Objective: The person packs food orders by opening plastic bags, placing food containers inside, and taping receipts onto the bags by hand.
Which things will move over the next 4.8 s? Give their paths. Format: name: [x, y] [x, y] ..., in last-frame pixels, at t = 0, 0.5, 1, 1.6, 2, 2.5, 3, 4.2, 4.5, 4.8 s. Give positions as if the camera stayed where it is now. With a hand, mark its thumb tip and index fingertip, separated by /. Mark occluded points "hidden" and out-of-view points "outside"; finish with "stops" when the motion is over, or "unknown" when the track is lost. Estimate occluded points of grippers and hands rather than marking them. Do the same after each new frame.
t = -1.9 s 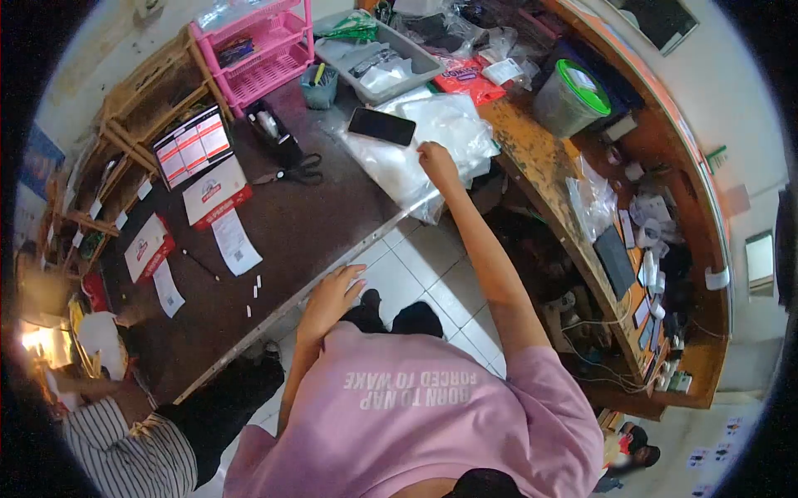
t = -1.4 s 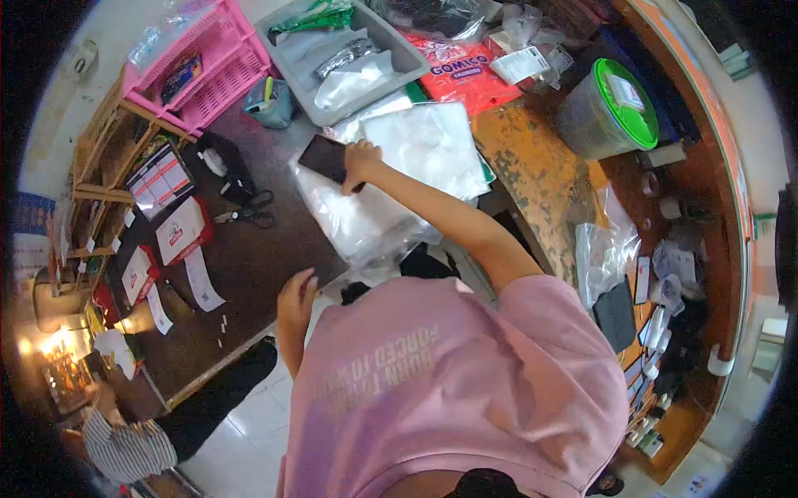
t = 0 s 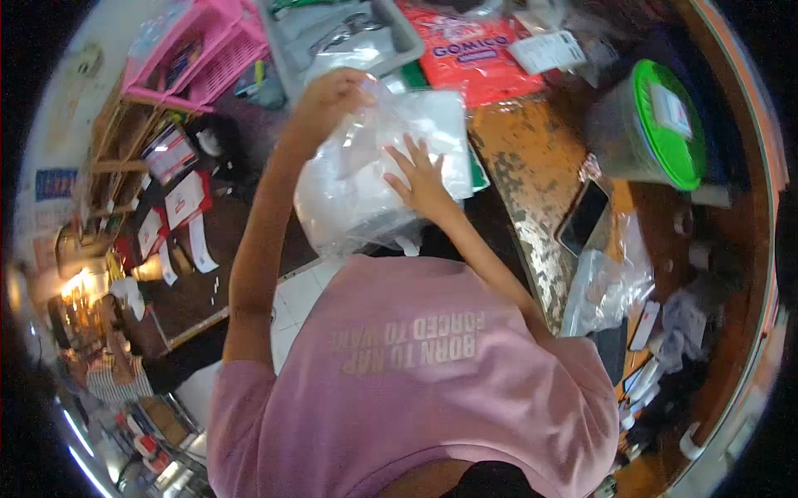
clear plastic carrier bag: [355, 156] [240, 234] [269, 251] [230, 244] [206, 255] [204, 256] [204, 249] [227, 250] [198, 277] [180, 270]
left hand: [357, 92]/[362, 85] [180, 278]/[176, 266] [223, 290]/[219, 281] [168, 275]/[165, 270] [181, 283]/[181, 277] [171, 271]/[166, 268] [172, 267]/[162, 259] [181, 272]/[183, 260] [162, 312]/[154, 295] [128, 292]/[122, 287]
right hand: [393, 176]/[399, 143] [318, 160]/[314, 141] [266, 195]/[270, 190] [246, 237]/[254, 234] [196, 264]/[197, 266] [188, 269]/[192, 268] [187, 274]/[193, 269] [206, 251]/[210, 251] [155, 274]/[161, 269] [168, 276]/[162, 263]

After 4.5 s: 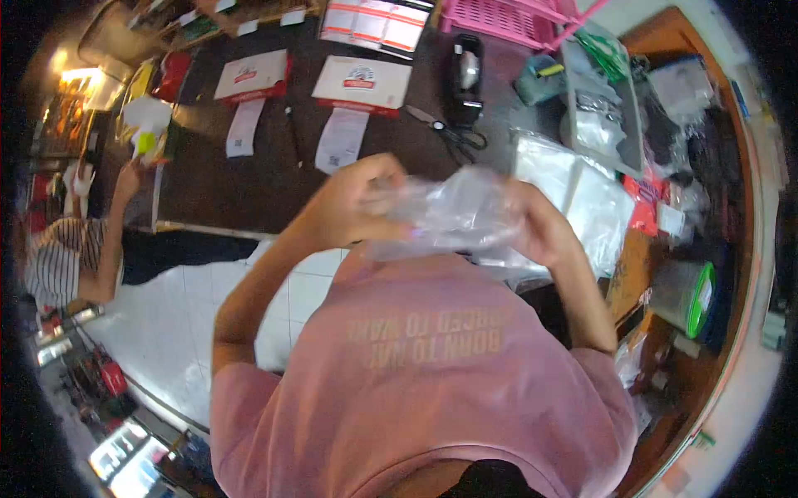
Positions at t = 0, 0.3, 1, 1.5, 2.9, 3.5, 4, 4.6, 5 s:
clear plastic carrier bag: [446, 214] [465, 185] [501, 143] [533, 120] [475, 142] [454, 159] [466, 153] [461, 170] [492, 166]
clear disposable plastic glove: hidden hidden hidden hidden hidden [608, 136] [621, 137] [626, 138] [656, 120]
left hand: [407, 236]/[399, 195] [322, 139]/[315, 118] [391, 119]/[393, 105] [424, 99]/[442, 67] [425, 166]/[424, 145] [405, 173]/[400, 172] [437, 162]/[443, 153] [417, 174]/[424, 165] [427, 147]/[412, 124]
right hand: [511, 194]/[495, 187] [547, 224]/[564, 208] [561, 170]/[556, 152] [581, 162]/[593, 130] [593, 133]/[596, 135] [629, 124]/[632, 134] [656, 131]/[650, 127] [655, 121]/[651, 116] [673, 85]/[680, 89]

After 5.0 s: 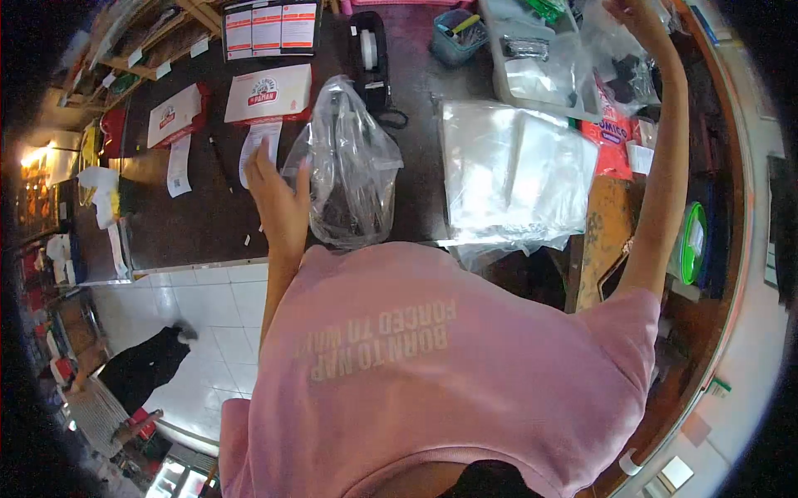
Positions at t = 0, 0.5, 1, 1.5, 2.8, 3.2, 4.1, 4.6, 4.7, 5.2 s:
clear plastic carrier bag: [348, 164] [348, 164] [348, 164] [348, 164] [348, 164] [348, 164] [348, 164] [348, 164] [348, 164] [318, 167]
clear disposable plastic glove: [592, 50] [577, 68] [510, 113] [483, 148] [433, 198] [382, 154] [368, 145] [400, 131] [431, 140] [329, 159]
clear disposable plastic glove: hidden hidden [621, 135] [628, 166] [600, 104] [604, 135] [605, 154] [588, 161] [582, 164] [582, 164]
left hand: [302, 157]/[281, 140] [534, 77]/[528, 57] [487, 93]/[494, 91] [477, 153]/[468, 148] [372, 245]/[372, 236] [368, 140]/[359, 128] [368, 153]/[367, 121] [409, 179]/[411, 138] [433, 204]/[445, 171] [271, 176]/[255, 165]
right hand: [606, 4]/[616, 8] [624, 14]/[636, 26] [633, 81]/[632, 79] [636, 138]/[644, 143] [613, 117]/[615, 125] [617, 130]/[614, 117] [633, 161]/[634, 138] [586, 149]/[596, 120] [478, 184]/[468, 150] [360, 171]/[359, 167]

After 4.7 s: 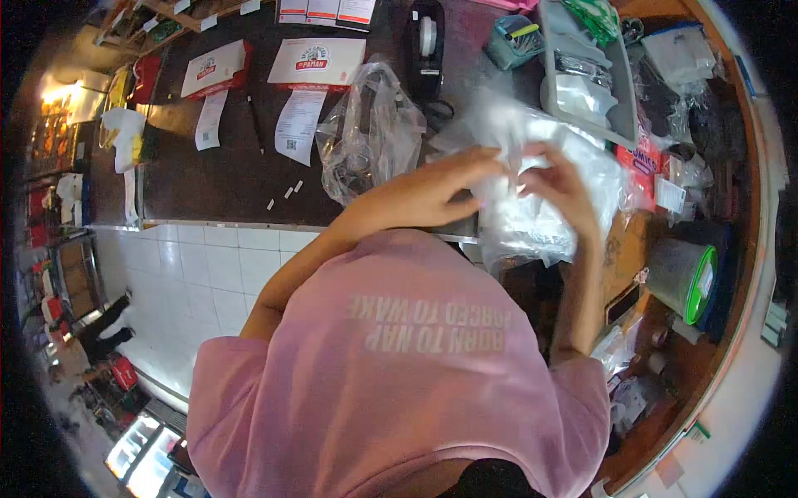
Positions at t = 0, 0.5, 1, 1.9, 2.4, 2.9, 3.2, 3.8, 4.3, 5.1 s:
clear plastic carrier bag: [370, 137] [361, 142] [365, 181] [339, 169] [354, 173] [319, 165] [301, 141] [258, 143] [360, 136] [374, 180]
red and white food box: [317, 63] [317, 63] [317, 63] [330, 166] [380, 170] [344, 166] [347, 158] [350, 157] [353, 155] [393, 187]
clear disposable plastic glove: [489, 134] [370, 137] hidden hidden hidden hidden hidden hidden hidden hidden
left hand: [483, 196]/[501, 166] [312, 142]/[297, 128] [312, 171]/[312, 168] [296, 171]/[287, 152] [279, 173]/[279, 164] [265, 158]/[264, 139] [223, 120]/[230, 98] [283, 144]/[286, 114] [327, 153]/[322, 130] [405, 197]/[380, 149]
right hand: [525, 186]/[520, 151] [399, 154]/[398, 151] [403, 163]/[413, 154] [373, 191]/[321, 142] [400, 202]/[361, 158] [373, 197]/[330, 141] [360, 172]/[339, 145] [306, 140]/[297, 91] [539, 142]/[510, 36] [340, 212]/[347, 194]

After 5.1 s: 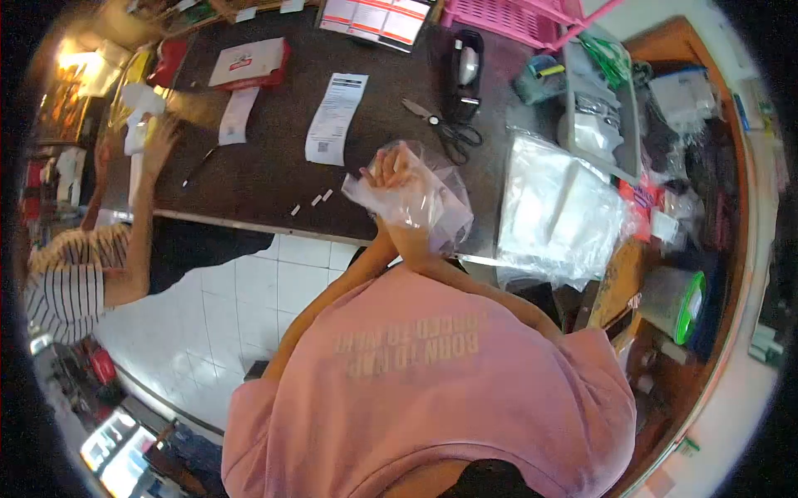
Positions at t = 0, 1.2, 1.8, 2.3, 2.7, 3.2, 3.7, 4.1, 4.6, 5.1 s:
clear plastic carrier bag: [418, 197] [433, 171] [439, 181] [429, 195] [431, 171] [422, 163] stops
red and white food box: [430, 205] [430, 186] [433, 177] [429, 171] [424, 195] [417, 188] stops
small thin bag tie: hidden [556, 70] [552, 73] [425, 177] [415, 177] [413, 179] [423, 180] stops
left hand: [441, 216]/[422, 167] [426, 181]/[431, 173] [422, 189]/[429, 181] [414, 184]/[424, 181] [414, 168]/[415, 162] [405, 194]/[405, 189] [422, 186]/[417, 184] [420, 189]/[415, 187] [425, 186]/[419, 183] [421, 185]/[416, 174]
right hand: [378, 224]/[385, 207] [564, 77]/[565, 73] [553, 80]/[549, 78] [434, 189]/[429, 182] [431, 196]/[422, 180] [425, 186]/[421, 176] [434, 184]/[434, 177] [433, 183]/[431, 178] [430, 180]/[429, 178] [434, 199]/[434, 195]

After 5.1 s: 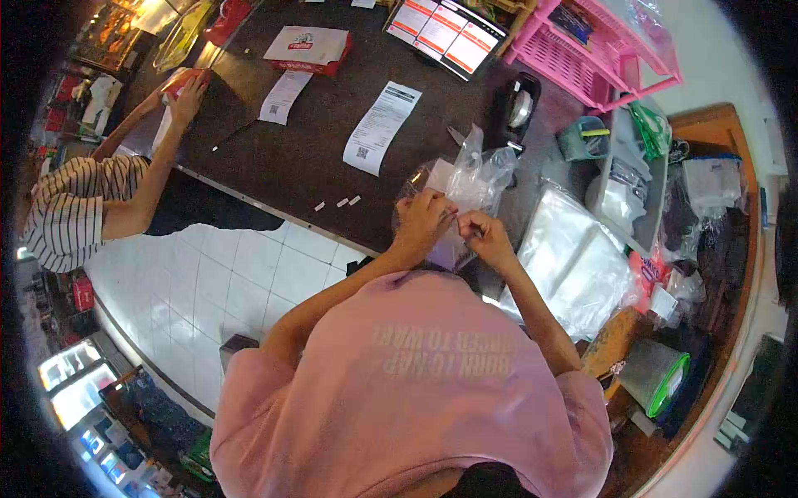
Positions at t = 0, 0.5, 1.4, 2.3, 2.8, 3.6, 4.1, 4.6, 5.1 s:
clear plastic carrier bag: [455, 202] [443, 192] [442, 195] [417, 164] [417, 164] [417, 164] [417, 164] [417, 164] [480, 205]
red and white food box: [446, 218] [437, 202] [437, 198] [416, 170] [416, 170] [416, 170] [416, 170] [416, 170] [450, 189]
long printed paper receipt: [380, 127] [389, 121] [370, 128] [491, 198] [490, 202] [419, 202] [419, 202] [419, 202] [481, 245]
left hand: [451, 218]/[449, 207] [377, 108]/[373, 100] [378, 96]/[370, 94] [498, 180]/[500, 175] [497, 201]/[495, 201] [396, 152]/[388, 142] [512, 160]/[502, 163] [386, 176]/[382, 165] [488, 204]/[492, 200]
right hand: [460, 234]/[460, 230] [426, 41]/[418, 30] [454, 230]/[464, 211] [532, 169]/[519, 175] [510, 157]/[509, 161] [537, 140]/[541, 147] [485, 220]/[478, 239] [417, 252]/[418, 270] [477, 263]/[512, 227]

